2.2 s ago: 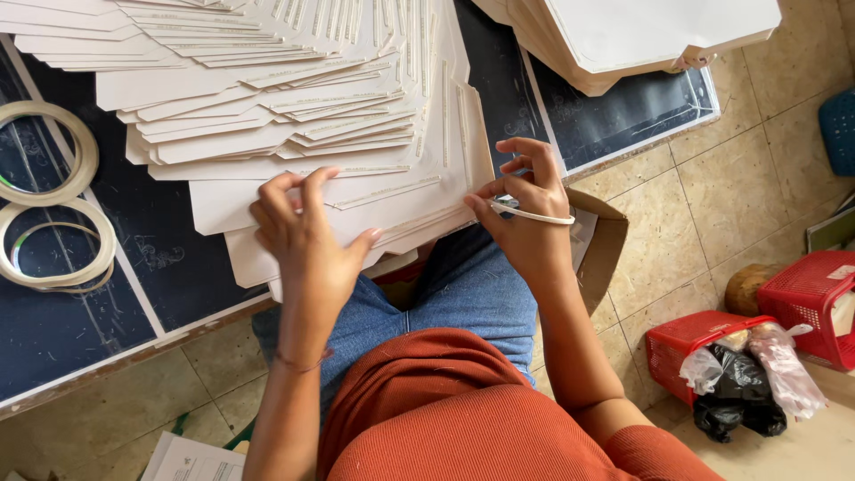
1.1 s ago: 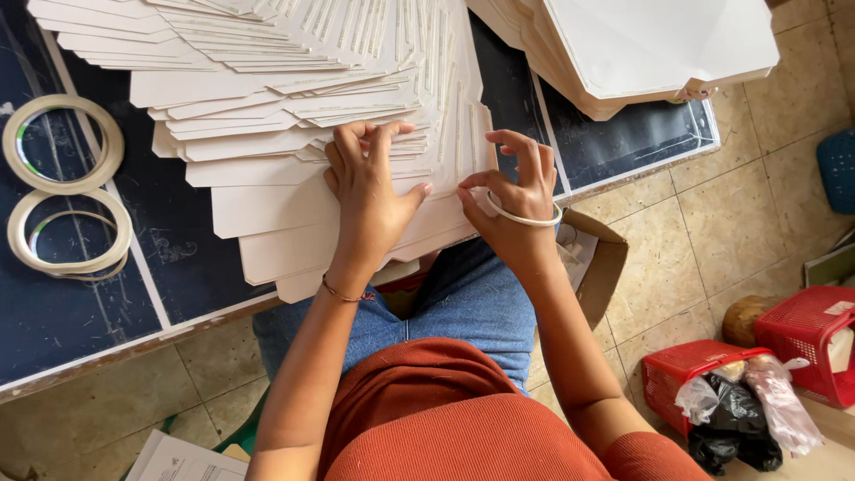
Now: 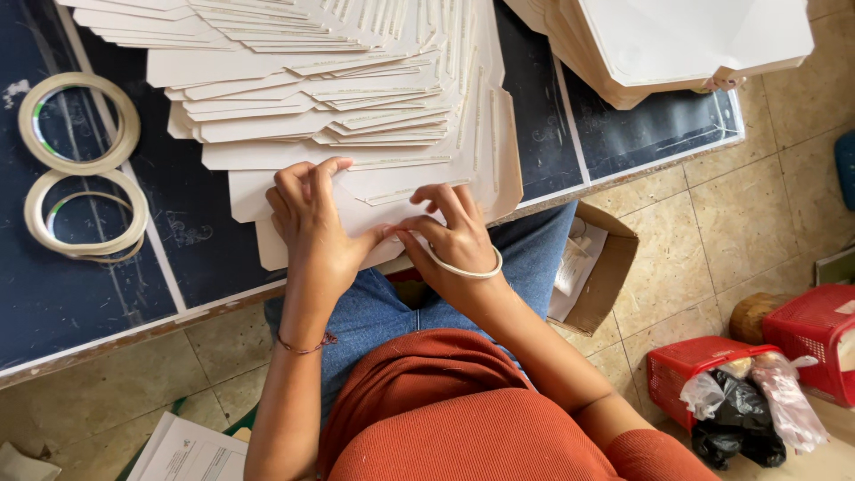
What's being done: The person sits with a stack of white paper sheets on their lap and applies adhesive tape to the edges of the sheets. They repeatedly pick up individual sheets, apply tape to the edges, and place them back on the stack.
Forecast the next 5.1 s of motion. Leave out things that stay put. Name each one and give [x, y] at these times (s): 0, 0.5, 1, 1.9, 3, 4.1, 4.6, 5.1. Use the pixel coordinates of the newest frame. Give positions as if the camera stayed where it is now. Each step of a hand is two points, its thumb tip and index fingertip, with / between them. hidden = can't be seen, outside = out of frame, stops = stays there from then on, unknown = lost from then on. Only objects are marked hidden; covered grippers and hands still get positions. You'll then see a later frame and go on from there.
thin, nearly used-up tape roll: [465, 259] [566, 218] [587, 205] [535, 242] [562, 221] [553, 215] [540, 243] [468, 264]
left hand: [392, 239]/[346, 168] [418, 229]/[379, 146] [387, 139]/[407, 142] [456, 188]/[434, 144] [402, 239]/[370, 179] [456, 190]/[436, 119] [438, 179]/[416, 114] [390, 238]/[342, 160]
right hand: [398, 230]/[404, 227] [495, 192]/[516, 194] [514, 158]/[536, 165] [478, 202]/[483, 204] [493, 200]/[512, 201] [491, 179]/[498, 180] [474, 210]/[477, 200] [396, 233]/[403, 231]

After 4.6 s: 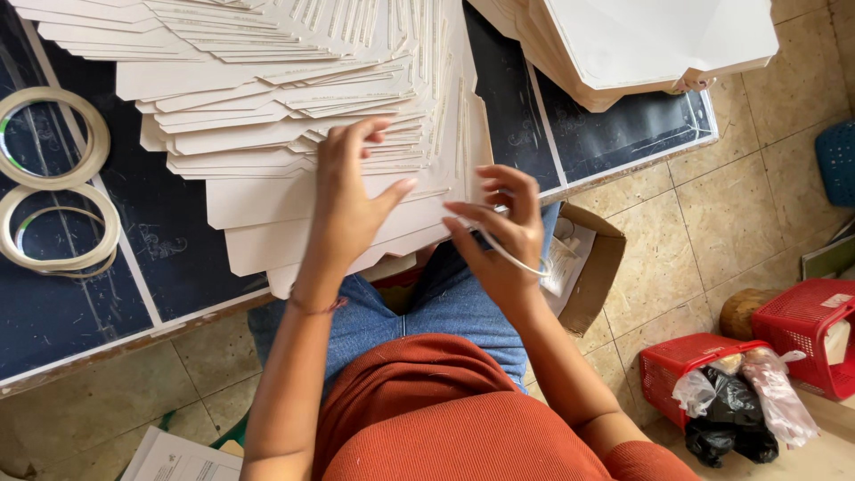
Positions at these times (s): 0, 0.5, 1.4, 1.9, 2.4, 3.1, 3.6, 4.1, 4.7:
thin, nearly used-up tape roll: [512, 246] [443, 269] [550, 227] [512, 208] [509, 249] [435, 268] [522, 232] [461, 242] [459, 242]
left hand: [412, 185]/[387, 121] [367, 245]/[314, 169] [374, 195]/[378, 182] [403, 195]/[392, 123] [435, 198]/[405, 115] [359, 248]/[314, 168] [350, 242]/[328, 180] [357, 241]/[326, 184] [370, 244]/[329, 182]
right hand: [446, 215]/[448, 205] [370, 240]/[377, 237] [481, 170]/[501, 180] [455, 180]/[465, 181] [451, 211]/[454, 210] [381, 233]/[380, 229] [449, 219]/[462, 215] [395, 232]/[409, 231] [412, 225]/[424, 223]

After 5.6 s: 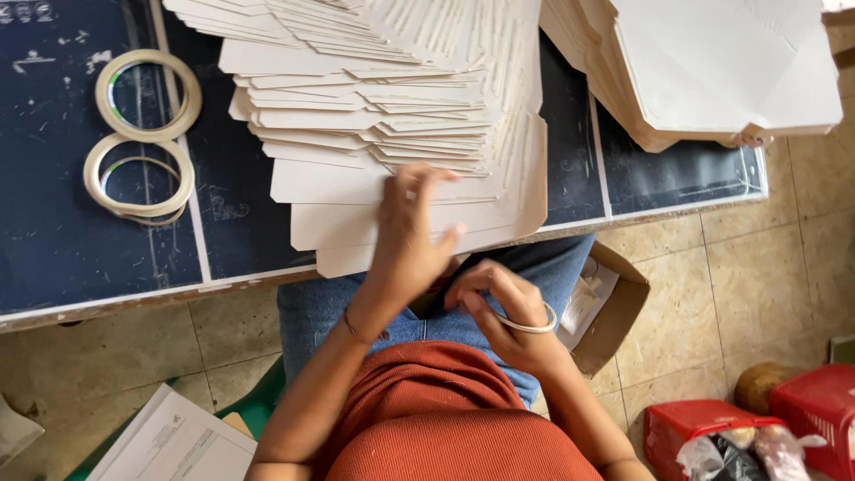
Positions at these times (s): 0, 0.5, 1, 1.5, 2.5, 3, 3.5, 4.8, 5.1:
thin, nearly used-up tape roll: [524, 315] [544, 289] [622, 305] hidden hidden hidden hidden hidden hidden
full white tape roll: [139, 174] [139, 174] [142, 175] [390, 200] [438, 269] [431, 274] [446, 267] [463, 275] [458, 265]
left hand: [460, 231]/[455, 175] [462, 278]/[468, 246] [182, 188]/[171, 190] [323, 188]/[338, 175] [450, 274]/[454, 272] [440, 283]/[434, 254] [465, 272]/[464, 255] [463, 275]/[467, 268] [453, 265]/[456, 253]
right hand: [465, 298]/[452, 301] [575, 273]/[569, 303] [637, 297]/[648, 317] [590, 200]/[590, 166] [466, 272]/[461, 261] [487, 272]/[482, 263] [496, 266]/[494, 259] [508, 282]/[510, 271] [507, 278]/[512, 269]

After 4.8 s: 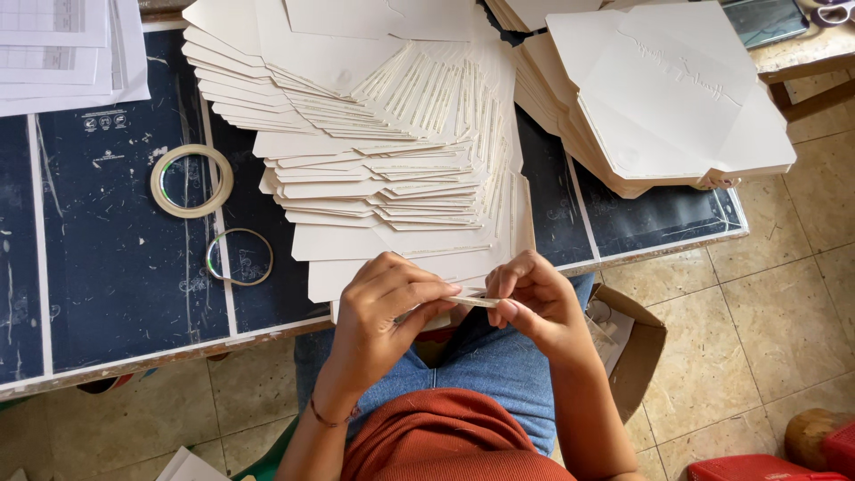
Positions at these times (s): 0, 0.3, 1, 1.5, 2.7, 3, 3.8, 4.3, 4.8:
full white tape roll: [457, 301] [453, 293] [448, 303] [446, 300] [525, 304] [507, 287] [518, 303] [571, 277] [543, 288]
left hand: [456, 299]/[458, 292] [448, 292]/[449, 281] [457, 308]/[454, 294] [447, 297]/[445, 293] [484, 312]/[489, 304] [459, 286]/[467, 273] [472, 300]/[468, 291] [374, 229]/[388, 227] [468, 266]/[461, 267]
right hand: [498, 306]/[500, 297] [497, 302]/[502, 295] [488, 312]/[487, 306] [493, 312]/[492, 308] [633, 303]/[515, 226] [503, 319]/[445, 236] [475, 328]/[450, 257] [512, 239]/[517, 242] [484, 263]/[491, 265]

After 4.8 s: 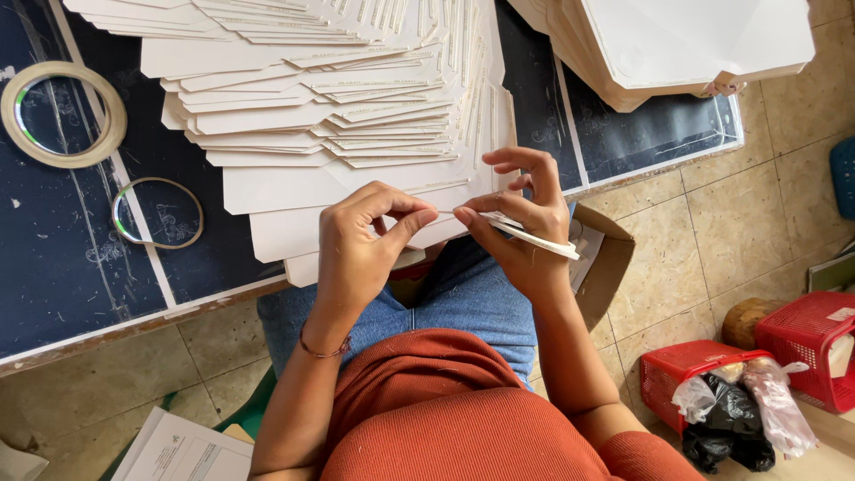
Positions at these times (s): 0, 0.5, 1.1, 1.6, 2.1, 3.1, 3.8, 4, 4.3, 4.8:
full white tape roll: [529, 235] [533, 236] [543, 243] [525, 239] [561, 232] [554, 220] [530, 207] [528, 215] [531, 251] [441, 245]
left hand: [438, 211]/[429, 214] [425, 213]/[412, 149] [435, 222]/[410, 149] [424, 217]/[412, 158] [433, 222]/[409, 155] [364, 133]/[377, 143] [447, 167]/[417, 112] [453, 169]/[419, 119] [440, 152]/[415, 109] [359, 202]/[318, 138]
right hand: [457, 207]/[466, 209] [461, 217]/[472, 217] [476, 197]/[482, 202] [453, 218]/[466, 218] [488, 197]/[502, 195] [489, 164]/[497, 162] [475, 154]/[482, 158] [480, 159]/[482, 165] [467, 189]/[471, 186] [377, 204]/[386, 205]

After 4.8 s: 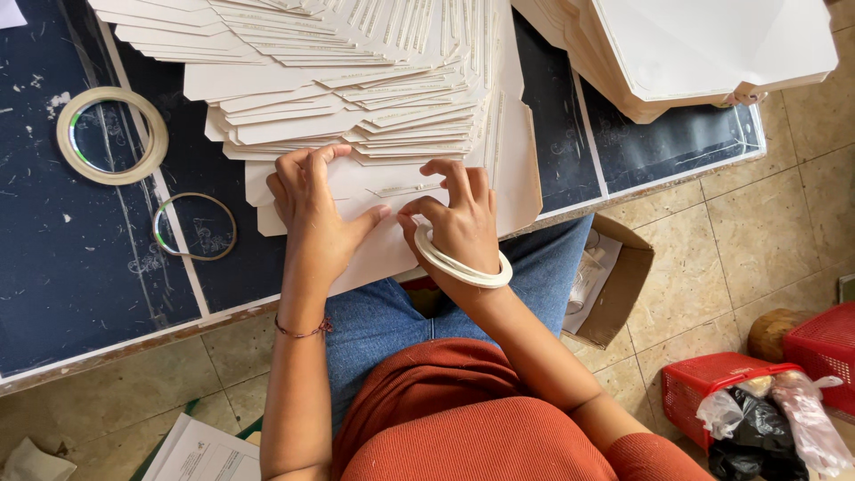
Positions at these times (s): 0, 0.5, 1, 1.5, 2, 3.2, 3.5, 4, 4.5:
full white tape roll: [464, 257] [565, 226] [559, 228] [564, 273] [513, 280] [597, 241] [569, 237] [566, 256] [506, 276]
left hand: [384, 216]/[346, 155] [390, 220]/[350, 161] [467, 209]/[445, 148] [479, 206]/[448, 148] [437, 262]/[402, 200] [388, 189]/[404, 181] [477, 216]/[478, 152] [491, 210]/[471, 143] [413, 247]/[390, 171]
right hand: [402, 217]/[410, 218] [497, 192]/[512, 198] [497, 195]/[511, 198] [507, 229]/[514, 227] [448, 251]/[459, 253] [529, 193]/[542, 198] [512, 197]/[518, 201] [513, 212]/[516, 216] [442, 245]/[448, 247]

